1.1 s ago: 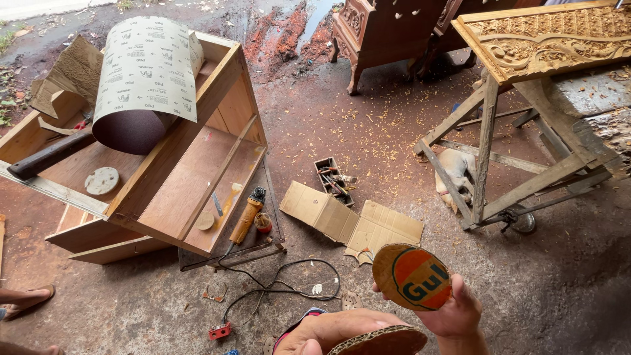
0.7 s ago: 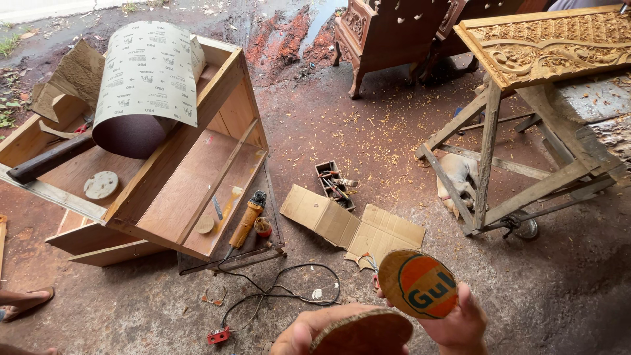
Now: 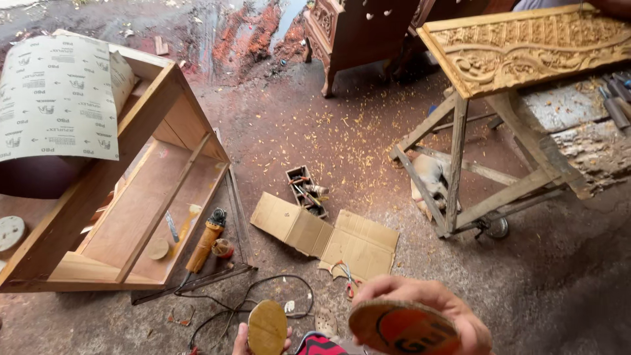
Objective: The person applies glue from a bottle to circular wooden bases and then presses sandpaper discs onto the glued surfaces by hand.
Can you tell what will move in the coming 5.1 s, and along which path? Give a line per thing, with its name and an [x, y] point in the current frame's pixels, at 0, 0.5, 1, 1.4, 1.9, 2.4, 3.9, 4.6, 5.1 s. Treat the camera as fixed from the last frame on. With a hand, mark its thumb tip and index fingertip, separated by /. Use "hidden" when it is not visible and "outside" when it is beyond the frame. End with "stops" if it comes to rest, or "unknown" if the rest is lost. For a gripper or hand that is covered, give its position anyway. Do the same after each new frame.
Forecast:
cardboard disc with orange Gulf logo: [404, 328] [340, 308] [266, 284] [351, 261] [343, 251] [324, 244] [286, 235] [318, 229] [342, 206]
plain yellow-brown cardboard disc: [267, 328] [263, 296] [239, 278] [233, 252] [242, 253] [265, 249] [254, 259] [218, 275] [213, 244]
left hand: [242, 322]/[272, 308] [235, 288]/[267, 275] [205, 265]/[246, 251] [189, 250]/[244, 229] [214, 259]/[251, 223] [288, 275]/[269, 239] [226, 264]/[252, 249] [188, 272]/[218, 258] [191, 239]/[218, 232]
right hand: [475, 321]/[393, 301] [343, 295]/[304, 313] [311, 278]/[267, 282] [395, 273]/[363, 282] [377, 237]/[364, 243] [334, 229]/[318, 239] [294, 255]/[280, 230] [328, 208]/[313, 217] [357, 192]/[339, 199]

